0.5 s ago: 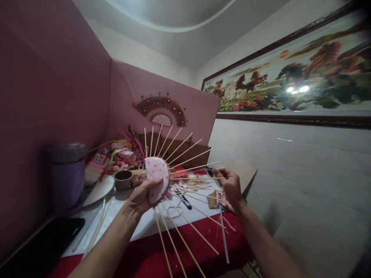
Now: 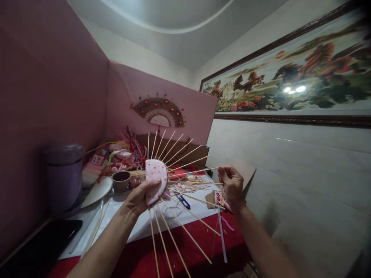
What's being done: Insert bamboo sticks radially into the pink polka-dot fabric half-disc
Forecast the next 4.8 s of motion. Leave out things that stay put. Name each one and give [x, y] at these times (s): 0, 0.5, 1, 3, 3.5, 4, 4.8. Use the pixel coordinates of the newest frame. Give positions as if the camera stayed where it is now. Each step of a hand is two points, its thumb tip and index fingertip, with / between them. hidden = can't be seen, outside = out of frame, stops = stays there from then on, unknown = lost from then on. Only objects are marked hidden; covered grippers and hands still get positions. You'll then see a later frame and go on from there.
pink polka-dot half-disc with bamboo sticks: [157, 180] [160, 183] [158, 181] [149, 179] [148, 180] [154, 187] [158, 200]
thin jute twine: [219, 197] [213, 216] [214, 203] [202, 222] [180, 173] [177, 183] [182, 178]
left hand: [161, 184]/[162, 178] [162, 183]/[165, 179] [161, 185]/[164, 180] [152, 175]/[154, 170] [151, 176]/[156, 171] [156, 186]/[161, 182] [161, 188]/[165, 187]
right hand: [220, 168]/[220, 173] [199, 172]/[201, 177] [203, 164]/[204, 170] [178, 175]/[181, 182] [179, 162]/[181, 165] [177, 182]/[179, 189] [180, 173]/[181, 179]

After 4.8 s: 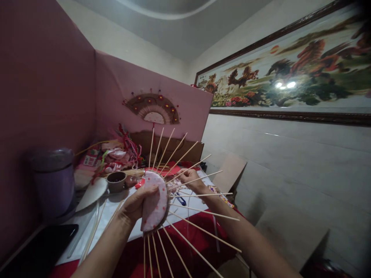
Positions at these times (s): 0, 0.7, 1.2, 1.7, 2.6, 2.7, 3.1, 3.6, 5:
pink polka-dot half-disc with bamboo sticks: [155, 201] [154, 200] [155, 204] [156, 206] [157, 210] [157, 210] [158, 213] [156, 214] [166, 179]
thin jute twine: [179, 178] [207, 174] [194, 175] [197, 175] [204, 177] [205, 177] [205, 174] [188, 188] hidden
left hand: [158, 189]/[162, 188] [159, 190]/[160, 188] [161, 195]/[163, 192] [162, 188]/[164, 190] [164, 195]/[165, 193] [164, 194]/[165, 193] [166, 197]/[166, 195] [165, 198]/[166, 194] [155, 172]/[156, 169]
right hand: [176, 173]/[177, 179] [210, 166]/[211, 171] [192, 172]/[197, 175] [168, 182]/[168, 185] [198, 154]/[200, 158] [200, 153]/[201, 157] [203, 151]/[204, 149] [181, 167]/[184, 166] [162, 186]/[161, 178]

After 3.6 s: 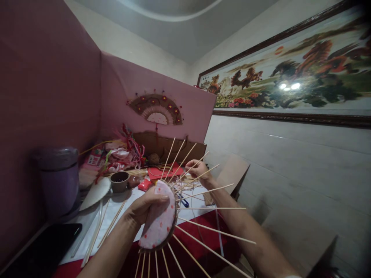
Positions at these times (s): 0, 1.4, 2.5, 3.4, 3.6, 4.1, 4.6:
pink polka-dot half-disc with bamboo sticks: [160, 215] [170, 180] [180, 174] [187, 174] [188, 174] [186, 174] [190, 172]
thin jute twine: [192, 189] hidden hidden hidden hidden hidden [158, 209]
left hand: [169, 199]/[169, 195] [159, 172]/[160, 170] [168, 170]/[170, 175] [172, 173]/[173, 180] [175, 176]/[174, 181] [172, 178]/[173, 185] [168, 180]/[166, 187]
right hand: [185, 168]/[187, 167] [166, 187]/[164, 178] unknown

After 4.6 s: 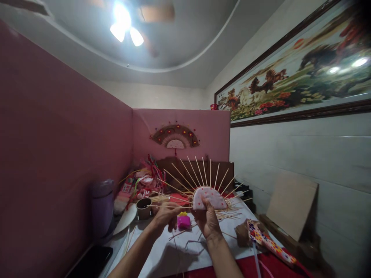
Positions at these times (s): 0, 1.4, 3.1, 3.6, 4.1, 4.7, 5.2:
pink polka-dot half-disc with bamboo sticks: [209, 198] [194, 202] [205, 199] [212, 196] [216, 196] [212, 197] [208, 197]
thin jute twine: [174, 239] [170, 266] [155, 255] [149, 252] [169, 243] [189, 235] [192, 240]
left hand: [183, 206]/[183, 215] [176, 213]/[175, 218] [160, 213]/[162, 215] [164, 213]/[163, 212] unknown
right hand: [201, 197]/[199, 195] [188, 204]/[187, 199] [199, 199]/[195, 197] [203, 198]/[204, 196] [207, 196]/[207, 194] [207, 195]/[202, 193] [202, 196]/[199, 194]

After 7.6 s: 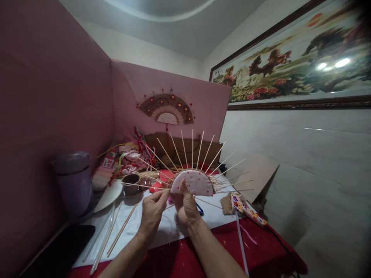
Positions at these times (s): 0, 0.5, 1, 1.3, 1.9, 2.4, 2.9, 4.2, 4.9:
pink polka-dot half-disc with bamboo sticks: [192, 183] [191, 184] [192, 183] [191, 183] [190, 182] [191, 179] [205, 175] [196, 178] [193, 179]
thin jute twine: [161, 224] [160, 226] [155, 263] [154, 265] [154, 265] [146, 267] [144, 230] [161, 250] [162, 235]
left hand: [171, 191]/[173, 194] [170, 191]/[172, 193] [171, 193]/[173, 190] [169, 194]/[172, 191] [168, 194]/[171, 192] [157, 186]/[157, 188] [149, 182]/[148, 181] [177, 195]/[177, 189] [174, 191]/[174, 196]
right hand: [182, 181]/[178, 181] [181, 182]/[176, 182] [182, 181]/[178, 184] [181, 181]/[178, 184] [182, 181]/[177, 184] [181, 180]/[173, 185] [200, 172]/[194, 178] [190, 175]/[179, 179] [186, 178]/[182, 177]

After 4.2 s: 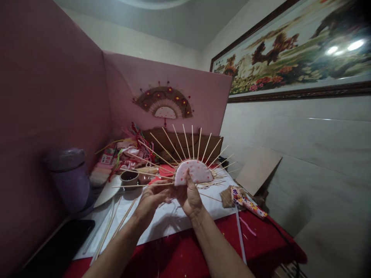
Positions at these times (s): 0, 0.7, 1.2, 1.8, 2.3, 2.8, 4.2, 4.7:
thin jute twine: [157, 243] [159, 229] [165, 227] [163, 226] [165, 229] [163, 229] [158, 237] [159, 239]
left hand: [173, 189]/[174, 183] [171, 186]/[171, 190] [170, 189]/[168, 185] stops
right hand: [187, 169]/[176, 174] [183, 172]/[179, 172] [182, 174]/[177, 174] [181, 175]/[177, 176] [182, 175]/[177, 175] [177, 176]/[177, 176] [184, 173]/[177, 174] [184, 174]/[176, 174]

